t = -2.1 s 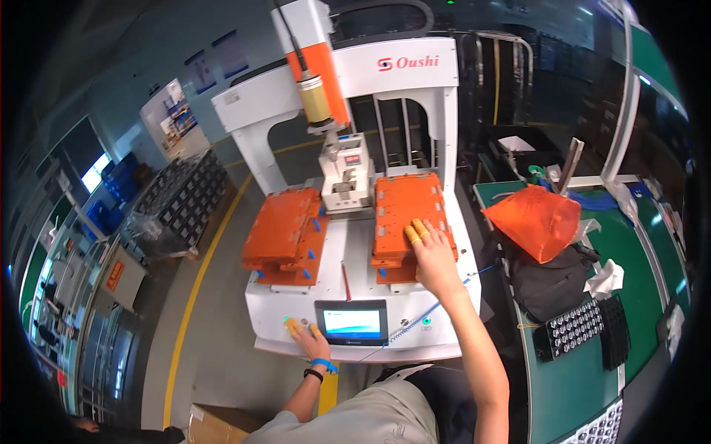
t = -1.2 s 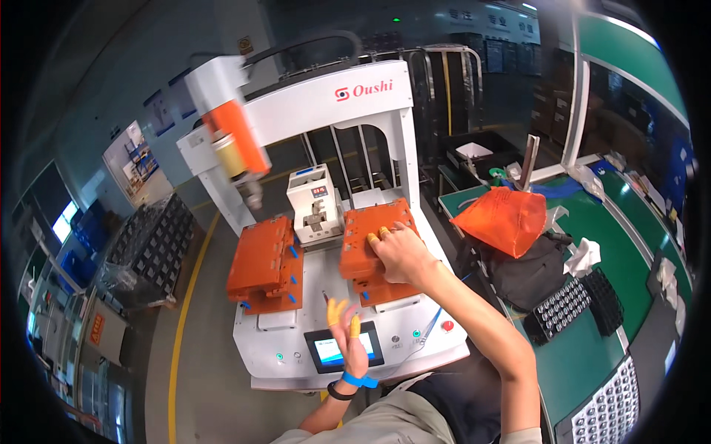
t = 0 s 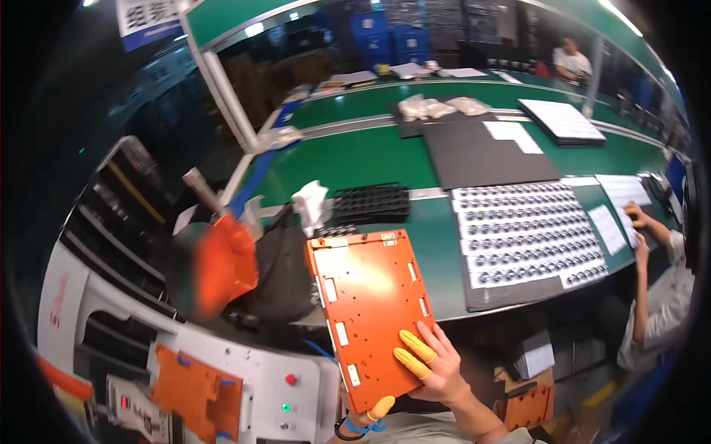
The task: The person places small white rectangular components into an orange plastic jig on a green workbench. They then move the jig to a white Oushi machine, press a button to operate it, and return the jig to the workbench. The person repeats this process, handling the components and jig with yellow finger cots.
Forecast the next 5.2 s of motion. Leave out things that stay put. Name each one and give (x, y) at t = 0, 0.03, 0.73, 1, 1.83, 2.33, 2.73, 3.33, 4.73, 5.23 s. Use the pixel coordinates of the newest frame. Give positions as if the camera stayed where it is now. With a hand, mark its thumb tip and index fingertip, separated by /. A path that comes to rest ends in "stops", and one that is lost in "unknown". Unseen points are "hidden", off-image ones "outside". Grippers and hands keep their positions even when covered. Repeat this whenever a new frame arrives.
orange hinged plastic jig: (371, 314) (378, 312) (416, 274) (415, 265) (415, 265) (416, 263) (417, 259) (421, 249) (414, 250) (410, 238)
white square component with lens: hidden hidden hidden hidden hidden hidden (439, 240) (439, 240) (437, 230) (411, 253)
left hand: (363, 386)/(356, 363) (369, 382)/(363, 360) (404, 338)/(400, 321) (401, 331)/(389, 318) (401, 331)/(385, 313) (399, 330)/(385, 315) (398, 326)/(385, 310) (402, 322)/(386, 309) (397, 325)/(383, 312) (405, 322)/(389, 306)
right hand: (398, 373)/(390, 352) (405, 372)/(397, 349) (436, 330)/(422, 300) (438, 319)/(423, 292) (428, 321)/(420, 291) (430, 244)/(443, 196) (426, 179)/(447, 156) (431, 188)/(436, 189) (444, 227)/(451, 230) (419, 266)/(422, 263)

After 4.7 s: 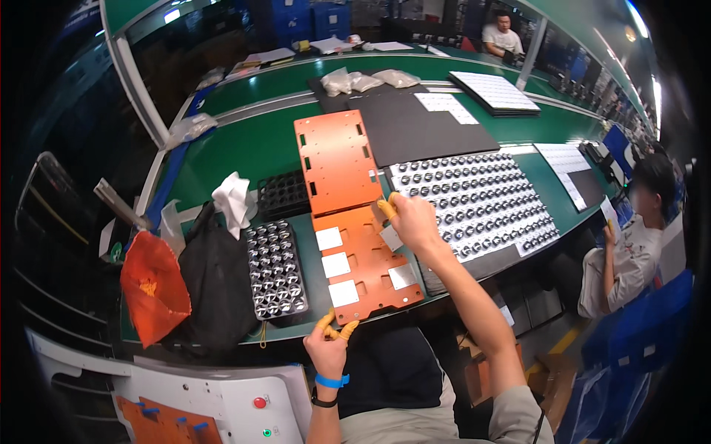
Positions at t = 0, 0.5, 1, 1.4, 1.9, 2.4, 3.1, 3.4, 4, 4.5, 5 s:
orange hinged plastic jig: (358, 239) (354, 223) (349, 228) stops
white square component with lens: (379, 212) (353, 241) (349, 248) stops
white square component with lens: (391, 238) (388, 242) (385, 247) stops
left hand: (354, 322)/(335, 310) (362, 317)/(340, 303) (256, 437)/(242, 434) unknown
right hand: (385, 208)/(394, 210) (364, 253)/(367, 250) (375, 268)/(373, 260) (345, 307)/(343, 309) (353, 316)/(355, 318) (345, 329)/(350, 331) (338, 337)/(342, 340) (332, 341)/(335, 344) (333, 351)/(334, 354) (342, 351)/(340, 354) (343, 340)/(341, 346)

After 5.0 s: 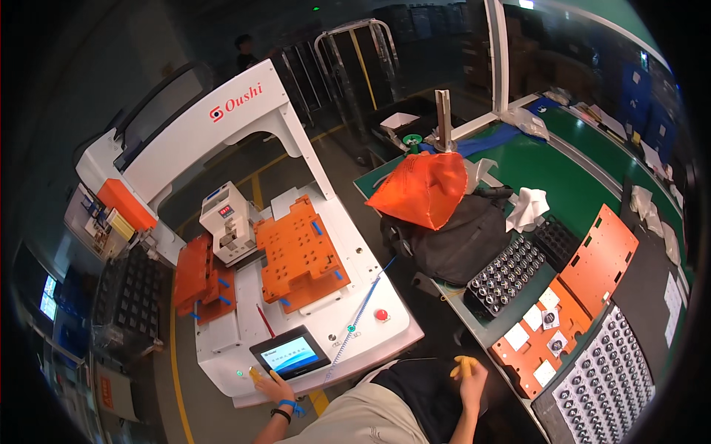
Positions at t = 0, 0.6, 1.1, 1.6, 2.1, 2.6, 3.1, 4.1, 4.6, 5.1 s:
white square component with lens: (557, 344) (557, 344) (557, 344) (557, 344) (557, 344) (557, 344) (557, 344) (556, 363) outside outside
left hand: (271, 371)/(259, 375) (269, 371)/(255, 375) (273, 372)/(253, 373) (277, 373)/(256, 375) (277, 372)/(254, 372) (297, 345)/(272, 337) (467, 372)/(481, 358) (512, 374)/(532, 339) stops
right hand: (463, 358)/(456, 359) (457, 354)/(450, 356) (424, 339)/(422, 339) (413, 356)/(416, 350) unknown

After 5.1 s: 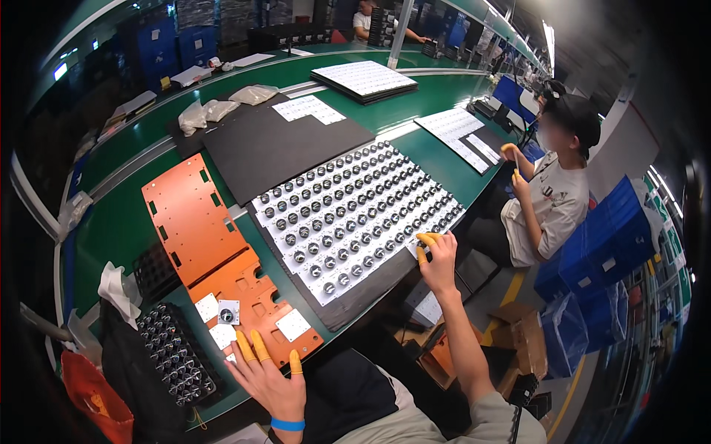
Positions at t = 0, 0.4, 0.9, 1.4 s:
white square component with lens: (228, 312) (228, 312) (230, 312) (351, 285)
right hand: (421, 250)/(420, 237) (407, 253)/(408, 236) (234, 315)/(238, 301) (361, 292)/(362, 282)

